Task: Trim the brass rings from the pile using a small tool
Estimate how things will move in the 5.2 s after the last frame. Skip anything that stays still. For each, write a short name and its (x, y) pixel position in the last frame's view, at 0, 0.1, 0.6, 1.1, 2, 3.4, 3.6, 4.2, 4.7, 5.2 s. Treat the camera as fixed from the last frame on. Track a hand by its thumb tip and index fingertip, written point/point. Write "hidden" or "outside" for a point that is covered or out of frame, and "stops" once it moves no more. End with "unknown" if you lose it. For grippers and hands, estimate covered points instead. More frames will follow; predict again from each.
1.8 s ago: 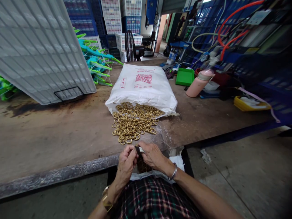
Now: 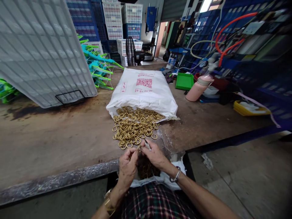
small white-handled trimming knife: (147, 145) (148, 144) (145, 147) (142, 154) (155, 136) hidden hidden hidden hidden (147, 146)
brass ring: (138, 148) (139, 148) (139, 151) (138, 153) (136, 156) hidden hidden hidden hidden hidden
right hand: (141, 146)/(141, 148) (141, 146)/(141, 147) (140, 147)/(143, 152) (145, 157)/(140, 157) (155, 137)/(155, 135) unknown

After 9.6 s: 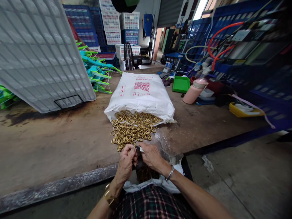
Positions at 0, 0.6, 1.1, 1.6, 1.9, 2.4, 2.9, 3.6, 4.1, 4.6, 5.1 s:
small white-handled trimming knife: (141, 149) (140, 150) (146, 142) (145, 143) (144, 146) (143, 148) (144, 143) (143, 145) (144, 145) (139, 151) (139, 151)
right hand: (144, 152)/(139, 150) (143, 153)/(138, 151) (142, 144)/(142, 150) (138, 145)/(141, 151) (139, 146)/(142, 151) (138, 148)/(142, 154) (137, 144)/(141, 153) (137, 147)/(138, 150) (140, 146)/(138, 148) (142, 153)/(138, 152) (143, 154)/(138, 152)

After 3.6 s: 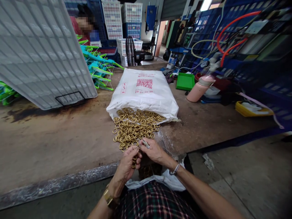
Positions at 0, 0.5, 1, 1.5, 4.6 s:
small white-handled trimming knife: (146, 144) (146, 143) (142, 149) (142, 149) hidden
right hand: (139, 145)/(141, 148) (143, 144)/(140, 146) (145, 152)/(140, 150) (145, 153)/(140, 150) unknown

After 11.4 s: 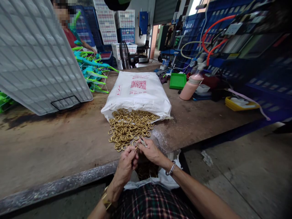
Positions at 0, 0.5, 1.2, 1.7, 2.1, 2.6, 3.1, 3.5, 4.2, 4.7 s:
small white-handled trimming knife: (143, 142) (141, 149) (142, 143) (137, 142) (144, 142) (142, 142) (141, 143) (143, 147) (138, 152) (138, 153)
brass ring: (137, 148) (136, 148) (140, 155) (128, 166) hidden hidden hidden hidden hidden hidden
brass ring: hidden hidden hidden hidden (136, 147) (135, 148) (135, 150) (136, 150) (134, 151) (133, 153)
left hand: (136, 148)/(136, 153) (134, 147)/(133, 151) (138, 154)/(138, 160) (132, 153)/(133, 150) (134, 148)/(132, 147) (135, 150)/(134, 151) (136, 151)/(136, 155) (135, 150)/(135, 156) (135, 151)/(134, 158) (134, 152)/(133, 159)
right hand: (137, 143)/(139, 148) (140, 150)/(138, 153) (144, 147)/(141, 145) (139, 144)/(139, 142) (139, 145)/(140, 148) (136, 147)/(139, 150) (136, 146)/(139, 150) (139, 147)/(138, 151) (141, 156)/(137, 154) (141, 157)/(137, 155)

